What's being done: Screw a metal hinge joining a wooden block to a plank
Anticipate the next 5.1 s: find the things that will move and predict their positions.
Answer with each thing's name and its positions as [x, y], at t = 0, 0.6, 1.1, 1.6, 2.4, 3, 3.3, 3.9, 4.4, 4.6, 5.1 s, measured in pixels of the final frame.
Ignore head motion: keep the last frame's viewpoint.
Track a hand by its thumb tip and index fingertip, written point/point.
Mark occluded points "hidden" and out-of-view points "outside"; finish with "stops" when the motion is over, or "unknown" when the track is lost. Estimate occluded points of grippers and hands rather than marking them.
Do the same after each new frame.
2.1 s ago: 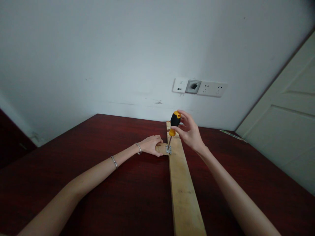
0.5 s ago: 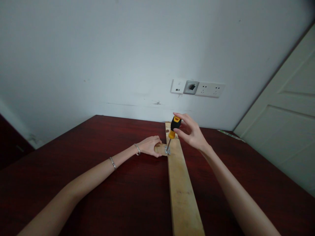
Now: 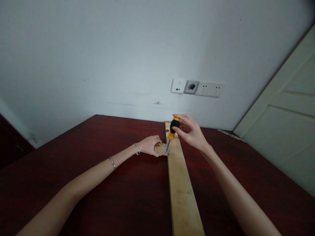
yellow and black screwdriver: [172, 133] [172, 132] [171, 133] [172, 132] [172, 133] [171, 132] [171, 133] [170, 134] [171, 133] [171, 133] [190, 129]
right hand: [175, 128]/[172, 116] [174, 129]/[171, 115] [175, 127]/[170, 116] [175, 127]/[172, 117] [173, 129]/[173, 118] [173, 129]/[171, 115] [173, 129]/[172, 117] [173, 131]/[170, 117] [171, 130]/[173, 117] [171, 131]/[174, 117] [192, 115]/[190, 116]

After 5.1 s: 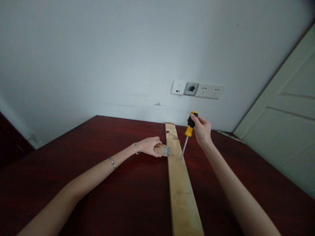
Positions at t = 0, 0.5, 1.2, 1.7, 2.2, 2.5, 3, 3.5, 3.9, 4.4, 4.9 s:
yellow and black screwdriver: [190, 130] [187, 141] [184, 140] [189, 137] [193, 133] [194, 132] [196, 122] [184, 112] [177, 114] [173, 117] [172, 117]
long wooden plank with hinged block: [180, 180] [180, 180] [179, 178] [173, 176] [172, 171] stops
left hand: [160, 158]/[162, 146] [160, 159]/[163, 145] [170, 135]/[172, 137] [165, 130]/[165, 131] [165, 123]/[163, 123] [165, 120]/[165, 118] [164, 119]/[163, 117] [164, 122]/[164, 119] [164, 123]/[164, 121] stops
right hand: [191, 116]/[190, 118] [183, 128]/[182, 132] [182, 128]/[180, 130] [186, 124]/[183, 126] [192, 117]/[187, 117] [193, 113]/[188, 113] [208, 105]/[200, 106] [192, 104]/[192, 93] [182, 106]/[181, 97] [176, 109]/[176, 98] [174, 110]/[174, 99]

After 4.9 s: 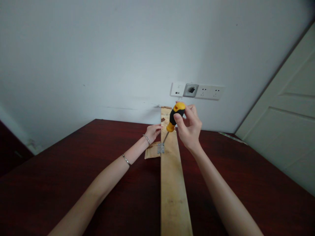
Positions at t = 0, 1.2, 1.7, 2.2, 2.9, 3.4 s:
yellow and black screwdriver: [172, 123] [168, 125] [166, 126] stops
right hand: [175, 115]/[174, 104] [169, 118]/[169, 108] [168, 121]/[167, 106] [170, 119]/[167, 106] [169, 120]/[168, 112] [171, 119]/[166, 111]

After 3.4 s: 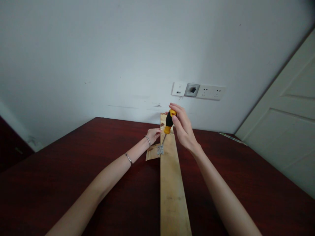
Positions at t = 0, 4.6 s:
right hand: [172, 118]/[168, 110] [163, 127]/[162, 114]

